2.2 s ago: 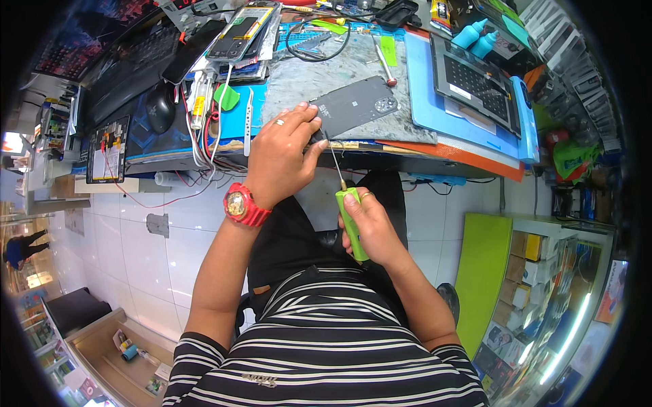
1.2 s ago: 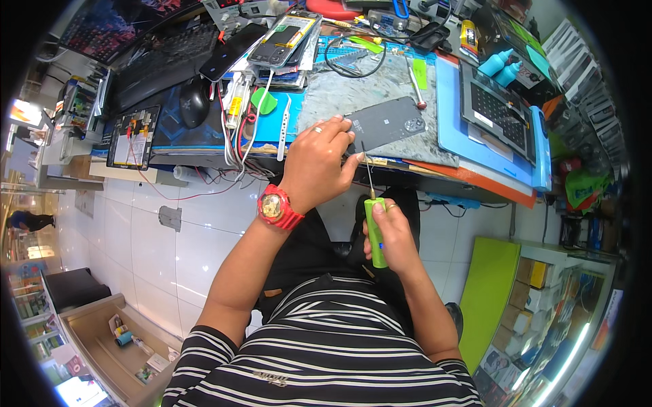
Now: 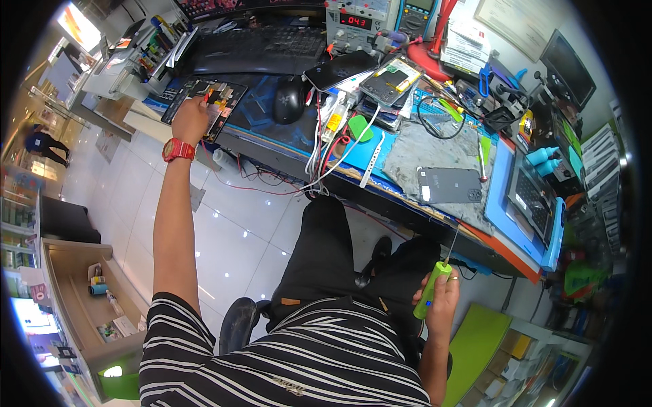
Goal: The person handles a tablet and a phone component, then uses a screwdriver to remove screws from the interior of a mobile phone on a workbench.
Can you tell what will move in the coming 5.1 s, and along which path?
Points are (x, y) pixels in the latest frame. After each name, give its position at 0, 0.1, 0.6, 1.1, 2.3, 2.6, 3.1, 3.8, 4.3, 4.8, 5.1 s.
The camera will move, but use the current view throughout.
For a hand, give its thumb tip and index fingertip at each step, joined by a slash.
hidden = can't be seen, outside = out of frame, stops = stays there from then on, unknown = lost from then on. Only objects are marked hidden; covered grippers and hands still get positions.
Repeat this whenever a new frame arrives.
green-handled electric screwdriver tool: (435, 284) (435, 284) (433, 286) (431, 287) (430, 287) (429, 287) (429, 273) (381, 164) (396, 224) (431, 283) (419, 269)
left hand: (202, 104)/(201, 100) (204, 104)/(203, 101) (205, 103)/(203, 102) (205, 102)/(202, 100) (205, 101)/(203, 101) (205, 101)/(204, 101) (204, 103)/(205, 100) (202, 105)/(201, 99) (202, 99)/(197, 91) (423, 221)/(433, 203) (430, 204)/(427, 197)

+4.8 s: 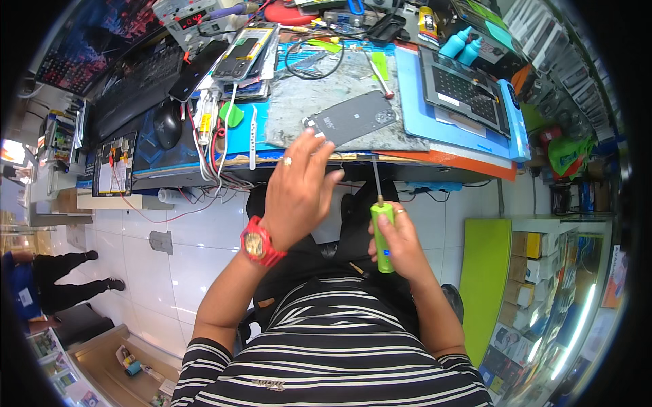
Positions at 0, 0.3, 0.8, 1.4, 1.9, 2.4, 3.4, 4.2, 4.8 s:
green-handled electric screwdriver tool: (383, 230) (361, 220) (363, 218) (367, 217) (366, 215) (366, 217) hidden (379, 235) (362, 230)
dark gray phone back cover: (351, 118) (352, 116) (354, 117) (356, 116) (352, 117) (351, 117) (353, 116) (332, 125) (333, 113)
left hand: (334, 172)/(332, 149) (339, 149)/(331, 144) (339, 149)/(329, 146) (344, 149)/(327, 150) (343, 149)/(326, 147) (344, 147)/(327, 148) (346, 146)/(327, 150) (302, 168)/(314, 146) (342, 159)/(338, 140)
right hand: (379, 214)/(375, 210) (358, 196)/(352, 207) (360, 194)/(353, 205) (366, 191)/(357, 203) stops

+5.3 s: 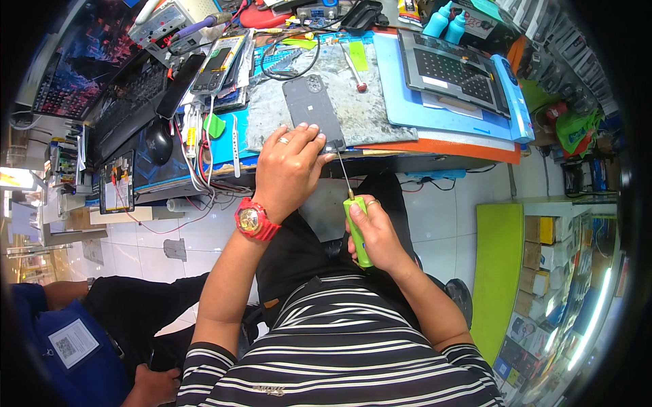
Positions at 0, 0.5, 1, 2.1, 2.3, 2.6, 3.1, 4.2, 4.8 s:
green-handled electric screwdriver tool: (358, 226) (359, 225) (367, 218) (362, 229) (362, 229) (363, 228) (363, 225) (366, 211) (367, 212)
right hand: (351, 205)/(347, 211) (353, 204)/(348, 210) (359, 207)/(362, 204) (354, 211)/(352, 214) (355, 211)/(351, 212) (355, 209)/(352, 214) (355, 208)/(352, 210) (357, 208)/(360, 204) (357, 207)/(359, 206)

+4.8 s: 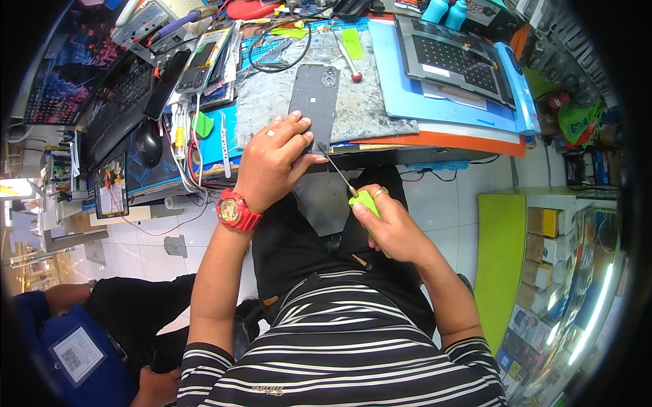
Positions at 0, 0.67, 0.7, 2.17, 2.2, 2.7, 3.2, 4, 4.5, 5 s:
green-handled electric screwdriver tool: (366, 210) (363, 209) (363, 209) (367, 214) (367, 214) (364, 209) (365, 208) (362, 215) (378, 211) (364, 224)
dark gray phone back cover: (313, 104) (313, 105) (313, 105) (313, 104) (313, 104) (314, 104) (313, 104) (313, 104) (298, 108) (301, 110)
left hand: (320, 159)/(308, 138) (321, 159)/(308, 138) (321, 159)/(308, 138) (320, 159)/(308, 138) (320, 159)/(308, 139) (320, 160)/(308, 138) (320, 159)/(309, 139) (319, 159)/(309, 139) (335, 155)/(317, 134) (320, 157)/(318, 127)
right hand: (355, 205)/(357, 202) (352, 199)/(354, 197) (351, 199)/(354, 197) (355, 197)/(355, 199) (355, 197)/(355, 199) (353, 190)/(352, 194) (352, 189)/(351, 196) (350, 191)/(350, 199) (369, 190)/(367, 191) (356, 208)/(355, 204)

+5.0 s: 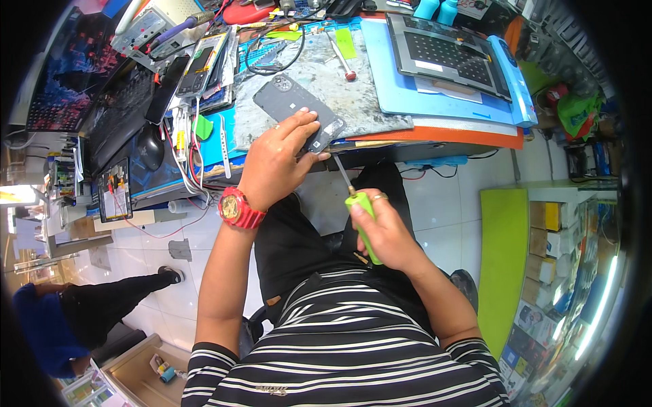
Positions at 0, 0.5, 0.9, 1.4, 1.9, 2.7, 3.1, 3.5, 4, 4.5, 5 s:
right hand: (354, 204)/(354, 201) (341, 204)/(339, 208) (348, 200)/(343, 207) (349, 199)/(344, 206) (345, 198)/(339, 208) (347, 195)/(341, 206) (348, 193)/(342, 203) (348, 191)/(343, 201) (347, 188)/(341, 200) (348, 186)/(343, 198) (350, 183)/(344, 195)

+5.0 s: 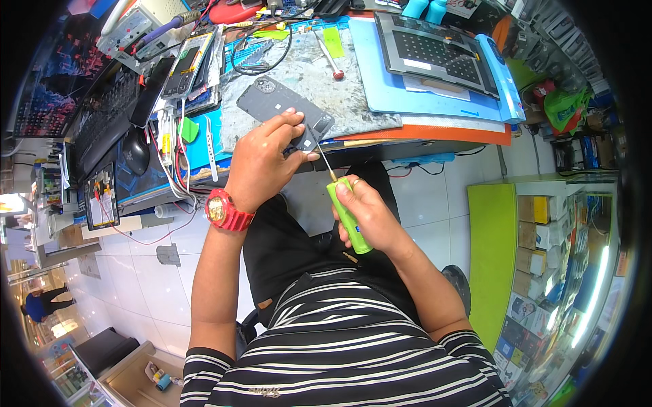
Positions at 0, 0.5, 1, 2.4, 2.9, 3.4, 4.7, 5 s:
green-handled electric screwdriver tool: (347, 210) (349, 206) (347, 204) (350, 198) (349, 195) (351, 198) (334, 225) (308, 266)
left hand: (309, 155)/(300, 131) (309, 155)/(298, 132) (308, 154)/(299, 131) (308, 154)/(299, 131) (308, 154)/(299, 130) (308, 154)/(299, 131) (297, 172)/(309, 161) (258, 213)/(280, 225)
right hand: (339, 183)/(333, 195) (341, 179)/(335, 192) (341, 177)/(334, 189) (343, 170)/(337, 183) (344, 165)/(338, 178) (344, 170)/(338, 182) (322, 220)/(320, 200) (296, 268)/(294, 239)

